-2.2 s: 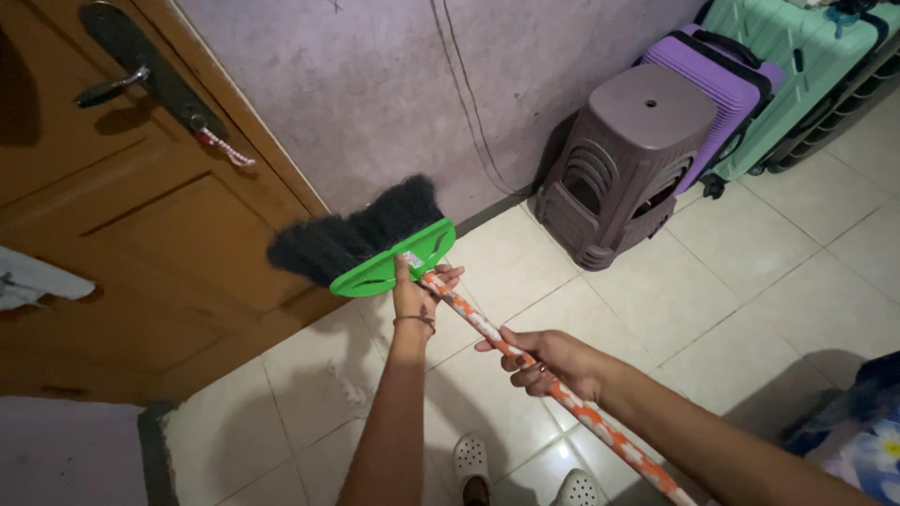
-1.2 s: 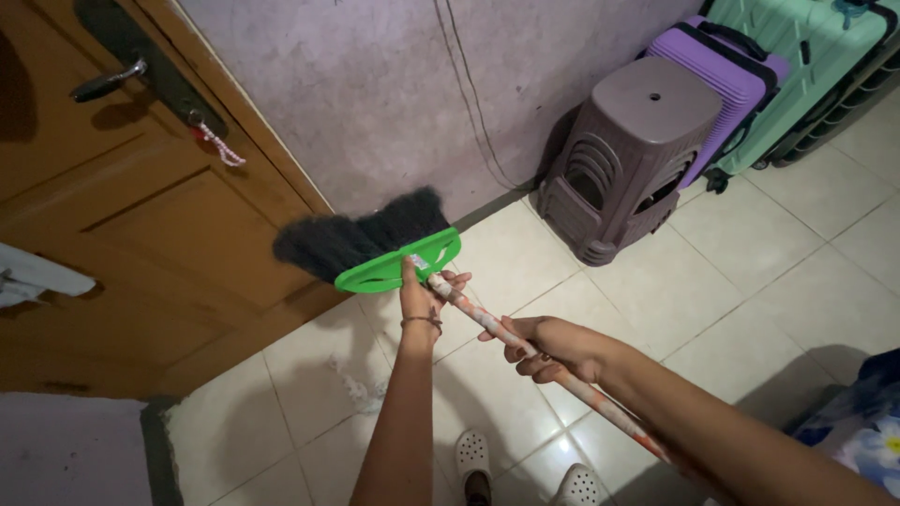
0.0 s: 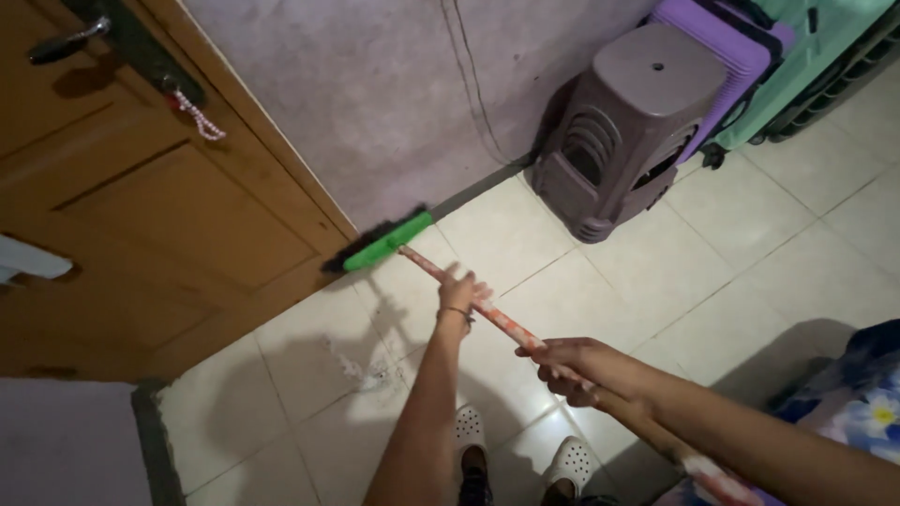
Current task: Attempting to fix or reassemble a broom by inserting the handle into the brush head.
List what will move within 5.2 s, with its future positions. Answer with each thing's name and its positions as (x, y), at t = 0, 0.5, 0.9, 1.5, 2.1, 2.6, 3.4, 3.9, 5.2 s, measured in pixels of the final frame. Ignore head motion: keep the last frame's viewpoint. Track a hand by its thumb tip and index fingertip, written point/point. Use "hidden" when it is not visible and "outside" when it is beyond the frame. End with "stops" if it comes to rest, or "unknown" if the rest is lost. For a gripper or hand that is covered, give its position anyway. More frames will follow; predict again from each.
green broom with orange-white handle: (433, 270) (508, 271) (511, 292) (543, 333) (488, 323) (593, 319) (667, 284) (573, 235) (525, 226)
left hand: (470, 274)/(453, 261) (507, 307)/(525, 271) (511, 328)/(509, 316) (431, 336)/(436, 350) (430, 319)/(438, 327) (524, 303)/(536, 310) (597, 257)/(606, 265) (543, 222)/(550, 231) (506, 264)/(506, 260)
right hand: (537, 349)/(520, 356) (513, 301)/(512, 308) (503, 309)/(502, 297) (473, 350)/(480, 342) (442, 333)/(443, 337) (540, 330)/(546, 327) (599, 302)/(592, 296) (513, 262)/(506, 262) (496, 279)/(489, 273)

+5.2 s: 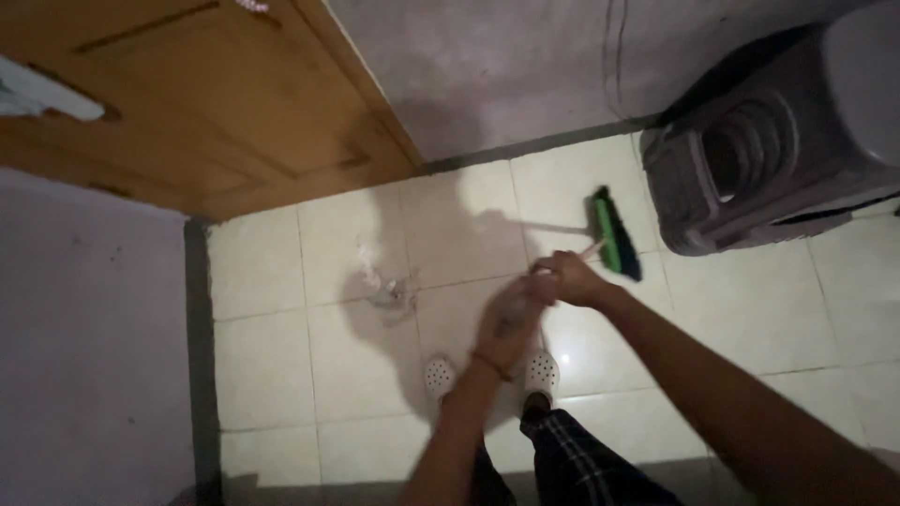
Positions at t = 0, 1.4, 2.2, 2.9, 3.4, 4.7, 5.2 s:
green broom with orange-white handle: (593, 249) (535, 325) (441, 313) (420, 308) (383, 375) (309, 469) (284, 504)
left hand: (546, 300)/(550, 293) (452, 328)/(457, 349) (451, 330)/(448, 329) (421, 342)/(414, 344) (325, 331)/(353, 356) (365, 367)/(369, 371) (350, 411)/(351, 409)
right hand: (533, 286)/(529, 275) (483, 328)/(480, 326) (415, 320)/(411, 323) (395, 348)/(395, 331) (371, 327)/(348, 319) (240, 434)/(299, 432) (254, 450)/(287, 462)

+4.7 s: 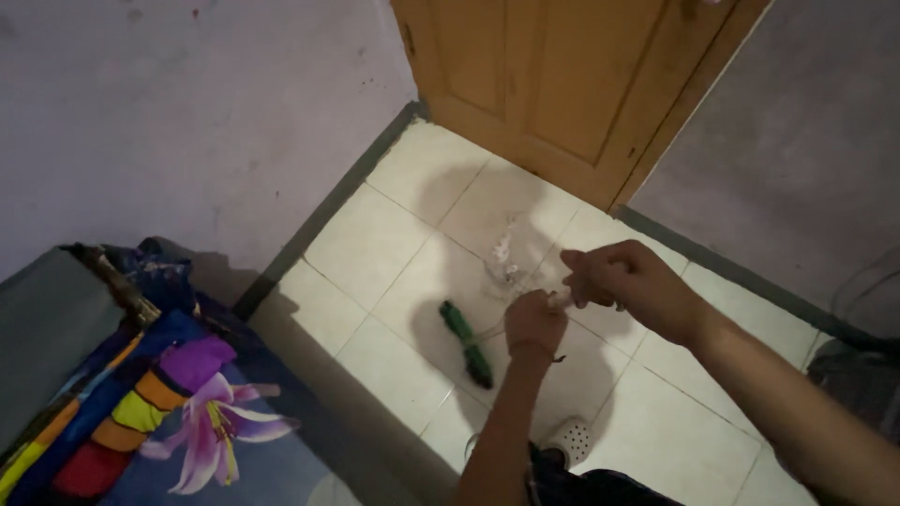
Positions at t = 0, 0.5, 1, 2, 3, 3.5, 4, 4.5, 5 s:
green broom with orange-white handle: (487, 335) (406, 342) (352, 294) (344, 262) (408, 167) (359, 159) (367, 90) (324, 96) (361, 28)
left hand: (553, 305)/(547, 311) (482, 326)/(475, 326) (433, 283)/(430, 286) (422, 262)/(419, 266) (485, 177)/(468, 193) (426, 177)/(424, 184) (436, 103)/(430, 120) (395, 134)/(391, 142) (433, 72)/(429, 73)
right hand: (570, 261)/(575, 300) (481, 283)/(481, 314) (417, 210)/(425, 241) (407, 203)/(407, 209) (445, 93)/(454, 133) (414, 65)/(416, 102) (386, 8)/(395, 45) (370, 25)/(372, 64) outside

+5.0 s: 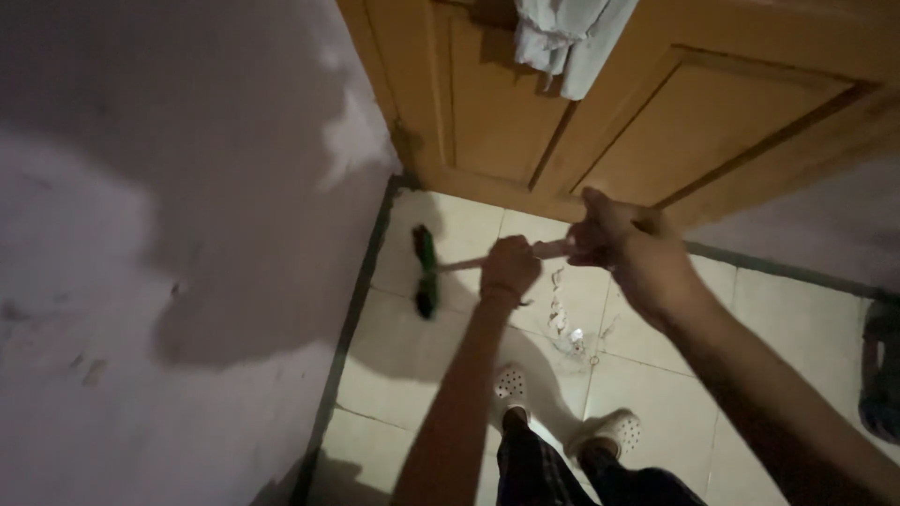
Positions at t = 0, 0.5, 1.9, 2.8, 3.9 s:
green broom with orange-white handle: (461, 264) (504, 259) (572, 251) (651, 318) (691, 396)
left hand: (535, 260)/(527, 258) (583, 277)/(580, 280) (626, 307)/(621, 309) (693, 348)/(699, 347) (714, 387)/(713, 380)
right hand: (593, 198)/(575, 233) (641, 243)/(617, 272) (744, 285)/(699, 316) (805, 308)/(773, 353) outside/(889, 451)

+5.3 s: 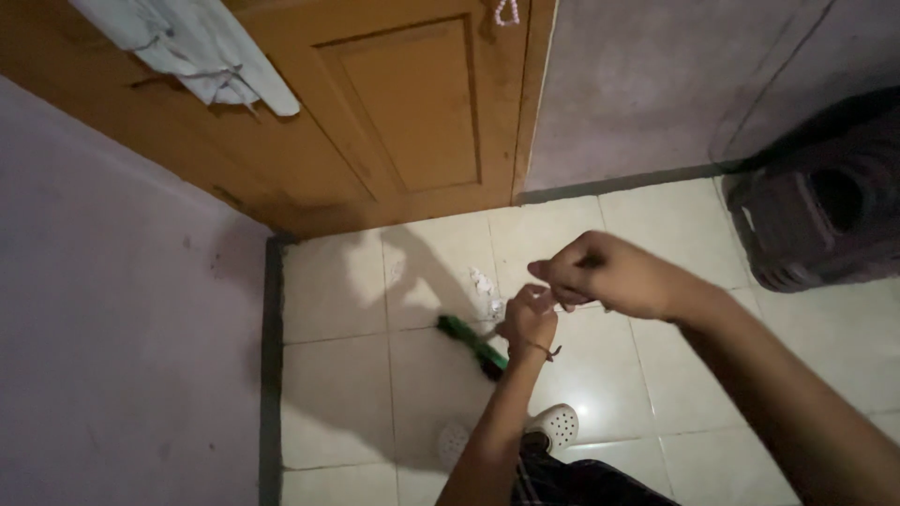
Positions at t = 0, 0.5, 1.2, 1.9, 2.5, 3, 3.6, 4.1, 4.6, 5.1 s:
green broom with orange-white handle: (487, 339) (469, 292) (478, 323) (520, 323) (500, 313) (372, 274) (415, 253) (435, 236) (596, 184) (719, 233)
left hand: (549, 301)/(545, 299) (556, 284)/(551, 285) (570, 331)/(571, 328) (595, 342)/(601, 330) (589, 328)/(589, 337) (452, 293)/(454, 292) (493, 282)/(494, 283) (498, 267)/(491, 274) (604, 195)/(606, 206) (774, 185)/(762, 187)
right hand: (536, 270)/(594, 294) (502, 251)/(541, 290) (519, 243)/(523, 282) (589, 278)/(584, 303) (587, 264)/(586, 289) (466, 264)/(453, 270) (518, 235)/(500, 234) (522, 239)/(505, 246) (635, 202)/(669, 169) (681, 252)/(688, 253)

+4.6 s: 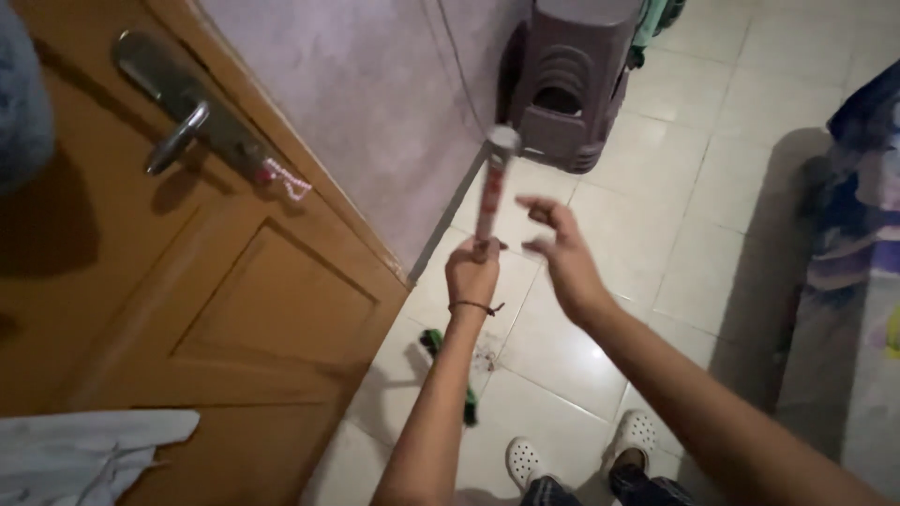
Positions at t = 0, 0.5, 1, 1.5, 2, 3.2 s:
green broom with orange-white handle: (482, 245) (587, 199) (705, 245) (680, 205) (691, 207) (703, 84)
left hand: (496, 246)/(503, 250) (587, 152)/(582, 158) (649, 214)/(648, 225) (635, 164)/(632, 188) (655, 183)/(657, 199) (695, 29)/(687, 51)
right hand: (530, 243)/(523, 202) (577, 226)/(580, 221) (626, 272)/(620, 272) (604, 230)/(589, 234) (624, 244)/(616, 243) (636, 130)/(635, 141)

